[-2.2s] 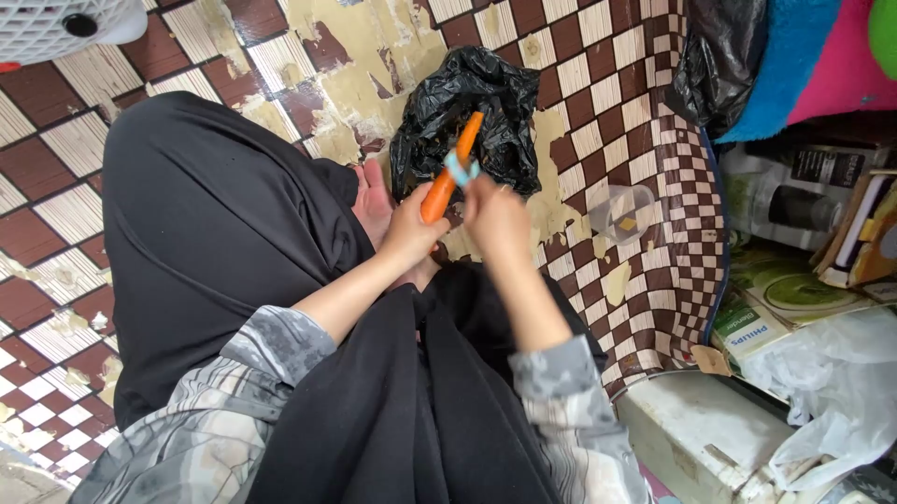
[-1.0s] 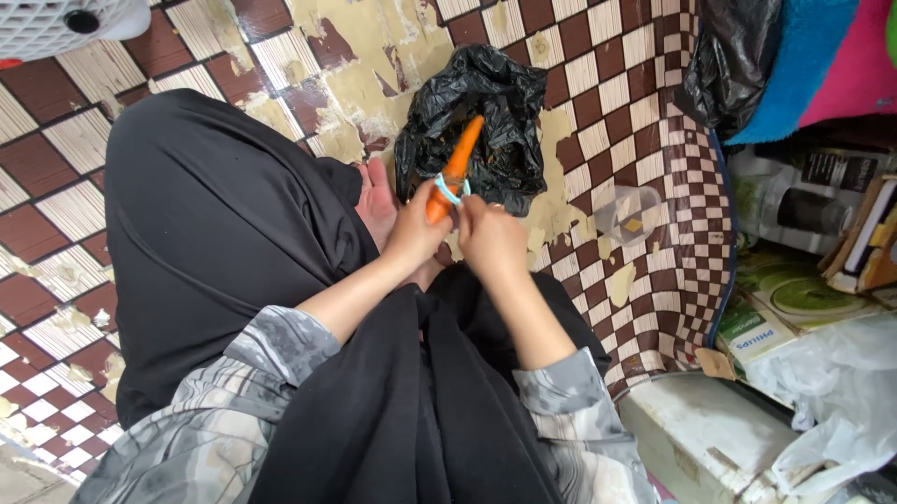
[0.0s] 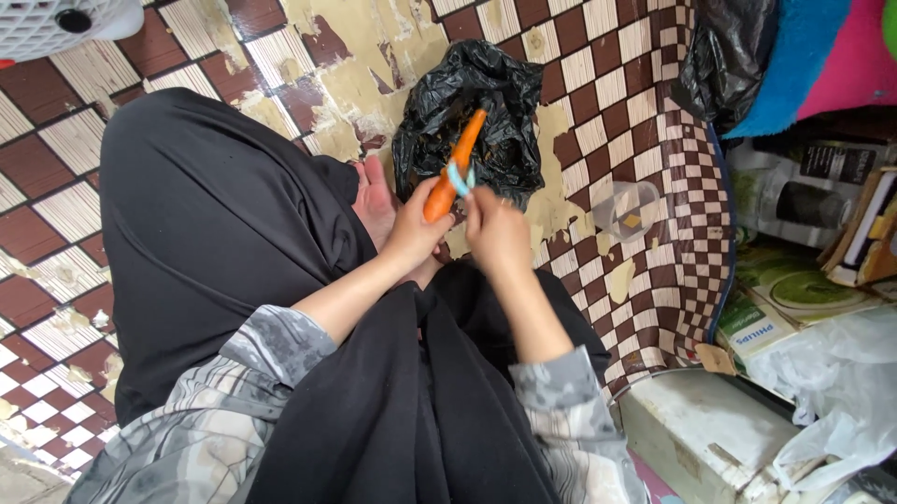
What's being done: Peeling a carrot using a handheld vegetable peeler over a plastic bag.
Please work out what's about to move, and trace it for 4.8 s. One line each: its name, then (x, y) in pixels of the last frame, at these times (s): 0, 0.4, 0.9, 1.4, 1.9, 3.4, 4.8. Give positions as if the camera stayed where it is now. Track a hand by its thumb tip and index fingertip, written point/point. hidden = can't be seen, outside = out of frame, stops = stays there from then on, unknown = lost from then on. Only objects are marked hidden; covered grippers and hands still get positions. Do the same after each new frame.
light blue vegetable peeler: (461, 178) (472, 162) (496, 130) (485, 144) (492, 139) (486, 155) (475, 162)
right hand: (468, 202)/(470, 202) (482, 180)/(478, 181) (503, 150)/(506, 155) (495, 163)/(495, 166) (496, 163)/(503, 165) (494, 177)/(502, 181) (483, 184)/(490, 185)

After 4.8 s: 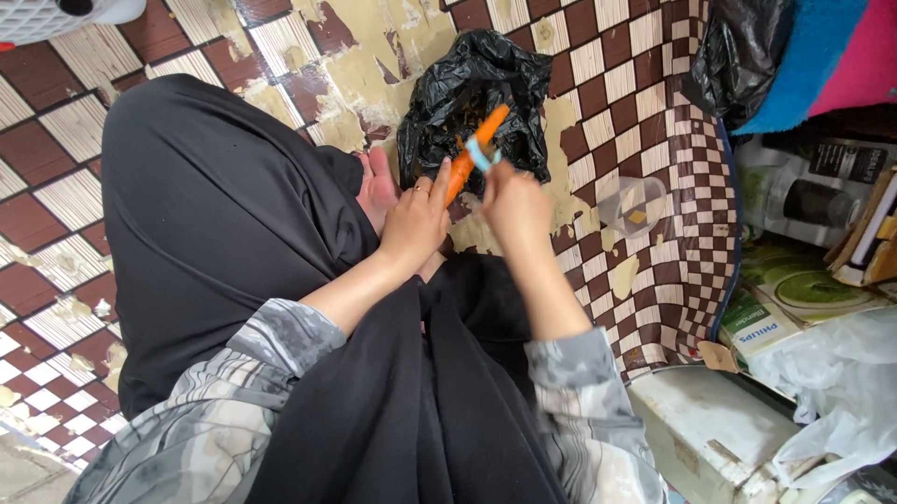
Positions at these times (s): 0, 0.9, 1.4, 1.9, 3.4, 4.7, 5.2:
light blue vegetable peeler: (481, 157) (477, 168) (490, 130) (489, 141) (475, 164) (491, 147) (481, 157)
left hand: (440, 205)/(447, 160) (454, 208)/(445, 164) (465, 212)/(450, 171) (457, 215)/(448, 171) (457, 211)/(450, 164) (461, 196)/(454, 168) (460, 202)/(454, 171)
right hand: (489, 178)/(495, 180) (488, 188)/(490, 189) (506, 145)/(502, 148) (500, 162)/(504, 166) (487, 189)/(490, 189) (502, 167)/(493, 164) (490, 178)/(489, 178)

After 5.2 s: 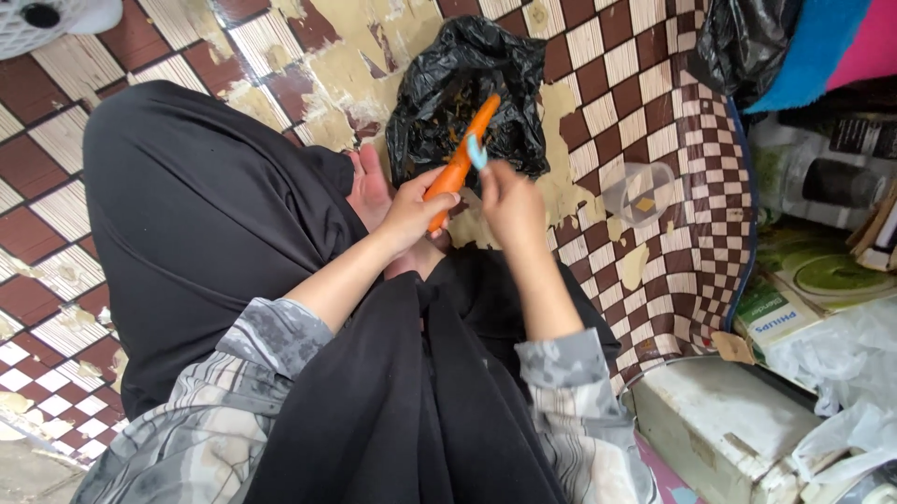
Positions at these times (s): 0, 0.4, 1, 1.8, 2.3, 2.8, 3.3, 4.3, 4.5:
orange carrot: (461, 158) (458, 157) (457, 157) (462, 155) (459, 153) (463, 149) (466, 147) (443, 138) (441, 138)
light blue vegetable peeler: (476, 153) (478, 155) (466, 178) (479, 154) (465, 175) (471, 169) (483, 161) stops
left hand: (457, 199)/(451, 167) (456, 197)/(448, 164) (455, 196)/(447, 164) (456, 200)/(448, 162) (453, 201)/(446, 165) (460, 206)/(450, 162) (458, 207)/(451, 157) (437, 198)/(425, 150) (436, 197)/(423, 149)
right hand: (486, 174)/(486, 173) (485, 175)/(485, 175) (475, 200)/(473, 199) (484, 178)/(486, 178) (473, 197)/(472, 194) (479, 194)/(482, 195) (495, 183)/(489, 180) (475, 174)/(484, 165) (490, 162)/(495, 158)

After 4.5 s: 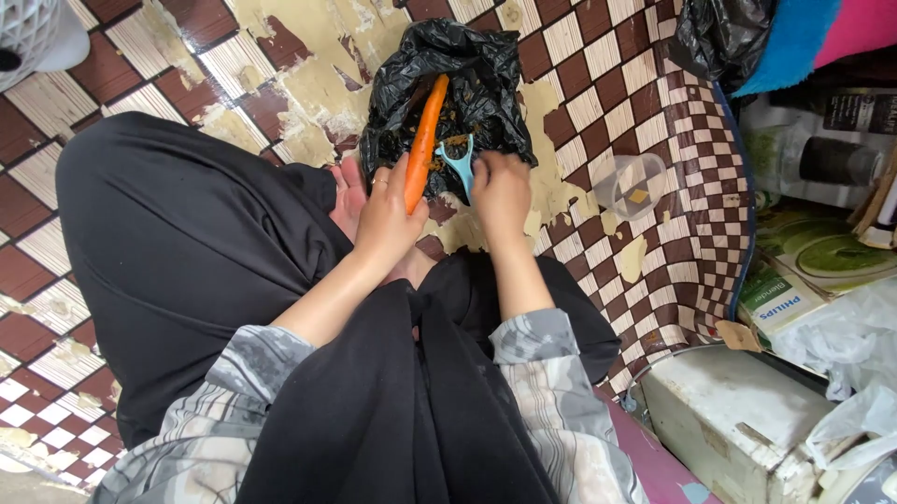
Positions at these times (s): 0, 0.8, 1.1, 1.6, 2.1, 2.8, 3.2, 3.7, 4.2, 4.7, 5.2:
orange carrot: (423, 144) (424, 141) (421, 137) (420, 139) (419, 137) (423, 140) (424, 141) (421, 137) (416, 146) (405, 133) (392, 125)
light blue vegetable peeler: (460, 165) (464, 130) stops
black plastic bag with peelings: (448, 106) (444, 101) (443, 95) (443, 100) (442, 94) (444, 104) (445, 105) (446, 93) (479, 75) (448, 76) (448, 76)
left hand: (423, 204)/(406, 157) (426, 197)/(408, 151) (425, 195)/(406, 150) (425, 195)/(405, 151) (425, 193)/(405, 148) (427, 198)/(407, 152) (428, 200)/(409, 152) (425, 199)/(406, 151) (420, 195)/(402, 146) (410, 180)/(390, 128) (398, 179)/(377, 132)
right hand: (477, 163)/(482, 158) (461, 92)/(468, 87) (461, 114)/(454, 114) (474, 76)/(480, 70) (471, 97)/(473, 99) (504, 125)/(506, 111) (485, 118)/(478, 102) (515, 94)/(512, 86) (596, 47)/(594, 37) (566, 130)/(573, 116) (455, 172)/(453, 162)

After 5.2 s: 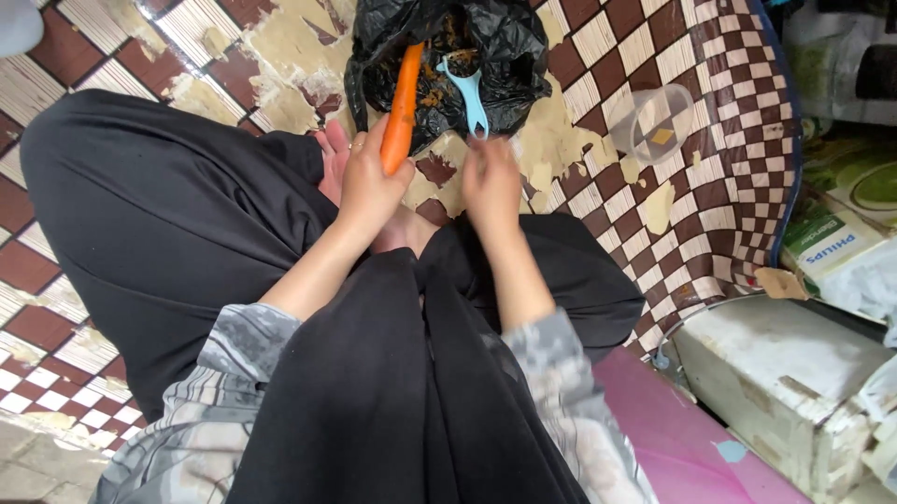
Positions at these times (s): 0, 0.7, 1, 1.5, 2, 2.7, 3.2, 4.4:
orange carrot: (402, 109) (402, 140) (390, 145) (385, 144) (379, 140) (389, 143) (406, 132) (409, 124)
light blue vegetable peeler: (468, 91) (468, 91) (468, 91) (468, 91) (468, 91) (468, 91) (467, 130) (477, 128)
black plastic bag with peelings: (448, 64) (458, 75) (475, 95) (459, 111) (452, 102) (454, 101) (468, 86) (468, 86)
left hand: (413, 165)/(388, 118) (397, 185)/(387, 136) (383, 187)/(380, 138) (374, 181)/(373, 139) (366, 182)/(362, 137) (371, 186)/(374, 138) (392, 190)/(383, 140) (387, 182)/(377, 143)
right hand: (471, 154)/(469, 143) (536, 121)/(537, 107) (570, 152)/(566, 131) (568, 125)/(602, 98) (483, 110)/(473, 64) (495, 63)/(515, 26) (446, 154)/(464, 150) (462, 143)/(461, 130)

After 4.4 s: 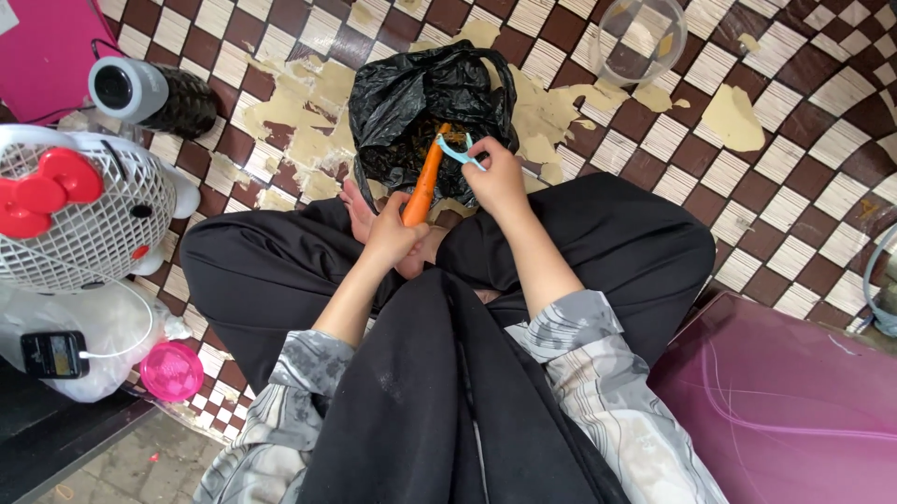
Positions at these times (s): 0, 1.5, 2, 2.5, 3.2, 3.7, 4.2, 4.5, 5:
light blue vegetable peeler: (460, 153) (442, 160) (447, 149) (433, 171) (451, 148) (440, 163) (461, 154) (457, 145) (458, 139)
left hand: (425, 228)/(412, 202) (415, 235)/(399, 191) (422, 234)/(406, 190) (416, 233)/(402, 197) (420, 231)/(406, 184) (408, 234)/(403, 199) (420, 223)/(398, 200) (427, 226)/(408, 202) (423, 229)/(407, 208)
right hand: (470, 170)/(469, 159) (443, 173)/(452, 172) (449, 165)/(457, 164) (435, 186)/(442, 183) (452, 163)/(459, 163) (445, 178)/(453, 176) (466, 173)/(477, 151) (465, 170)/(471, 155) (470, 154)/(472, 155)

